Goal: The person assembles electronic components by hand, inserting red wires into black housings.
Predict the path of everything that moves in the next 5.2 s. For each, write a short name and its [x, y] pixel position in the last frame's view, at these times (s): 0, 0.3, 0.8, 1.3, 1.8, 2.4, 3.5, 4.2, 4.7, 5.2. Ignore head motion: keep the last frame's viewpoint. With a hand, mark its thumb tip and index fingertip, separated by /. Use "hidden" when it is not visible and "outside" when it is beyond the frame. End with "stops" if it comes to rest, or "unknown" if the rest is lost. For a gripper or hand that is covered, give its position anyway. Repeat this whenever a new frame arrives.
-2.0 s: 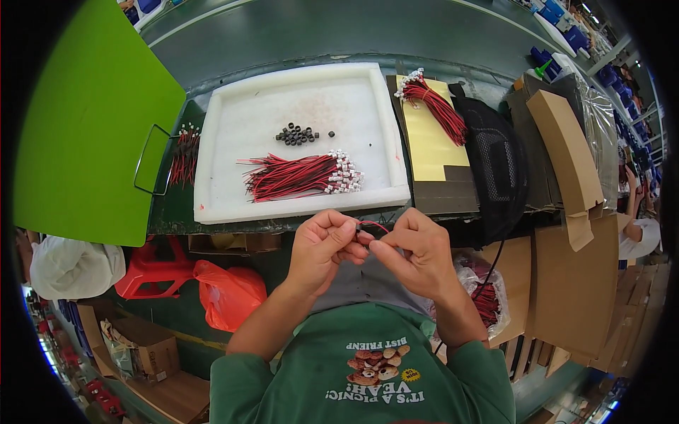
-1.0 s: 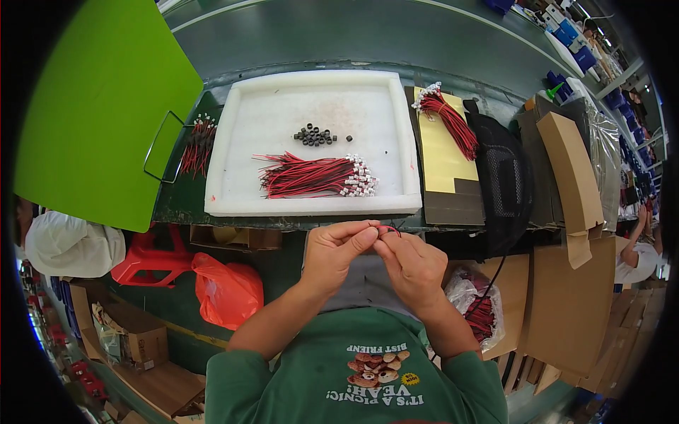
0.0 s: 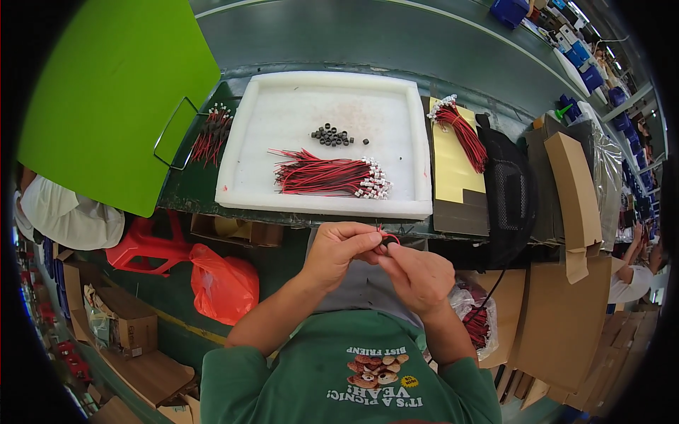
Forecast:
red and black wire with black ring: [387, 240] [390, 267] [391, 257] [419, 235] [428, 219] [455, 208] [439, 215] [432, 217] [423, 233] [418, 230]
dark gray foam strip: [474, 197] [474, 197] [474, 197] [474, 197] [474, 197] hidden [473, 241] [432, 235] [425, 244] [423, 239]
left hand: [374, 233]/[382, 231] [379, 251]/[388, 249] [386, 262]/[389, 264] [385, 241]/[402, 245] [433, 222]/[448, 226] [459, 217]/[462, 219] [438, 221]/[441, 214] [424, 236]/[427, 226] [412, 230]/[416, 225] [420, 231]/[422, 225]
right hand: [392, 256]/[398, 244] [393, 242]/[385, 236] [413, 204]/[409, 212] [481, 211]/[473, 216] [459, 252]/[451, 252] [464, 203]/[458, 188] [489, 227]/[492, 231] [435, 221]/[451, 228] [435, 230]/[446, 233] [433, 231]/[440, 230]

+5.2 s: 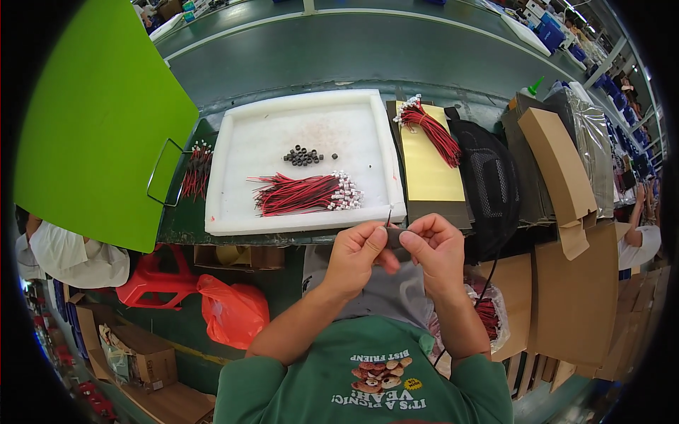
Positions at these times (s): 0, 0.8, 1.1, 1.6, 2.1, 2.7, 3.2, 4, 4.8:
red and black wire with black ring: [390, 233] [385, 224] [378, 222] [387, 234] [375, 240] [204, 165] [215, 157] hidden hidden
dark gray foam strip: [395, 242] [388, 232] [381, 230] [384, 234] [374, 242] [204, 167] [216, 159] hidden hidden
left hand: [392, 234]/[396, 229] [385, 232]/[387, 229] [376, 228]/[379, 225] [374, 231]/[388, 244] [362, 233]/[375, 248] [210, 177]/[213, 176] [218, 167]/[215, 168] [270, 172]/[269, 170] [300, 201]/[298, 200]
right hand: [406, 232]/[413, 230] [401, 230]/[397, 222] [395, 235]/[392, 221] [396, 236]/[388, 222] [380, 233]/[380, 237] [324, 212]/[315, 206] [362, 218]/[356, 214] [364, 173]/[363, 167] [401, 155]/[397, 159]

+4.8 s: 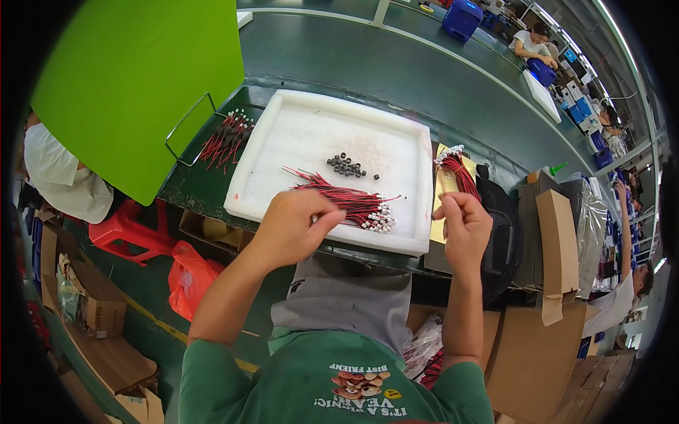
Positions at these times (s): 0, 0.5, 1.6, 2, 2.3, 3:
red and black wire with white connector: [441, 191] [465, 236] [376, 264] [378, 265] [370, 268] [364, 268]
small black ring: [377, 177] hidden [361, 240] stops
left hand: [341, 211]/[337, 209] [371, 173]/[371, 169] [353, 230]/[370, 233] stops
right hand: [446, 199]/[439, 201] [460, 252]/[456, 249] [387, 283]/[381, 290] [387, 285]/[379, 292] [377, 289]/[370, 294] [371, 291]/[366, 295]

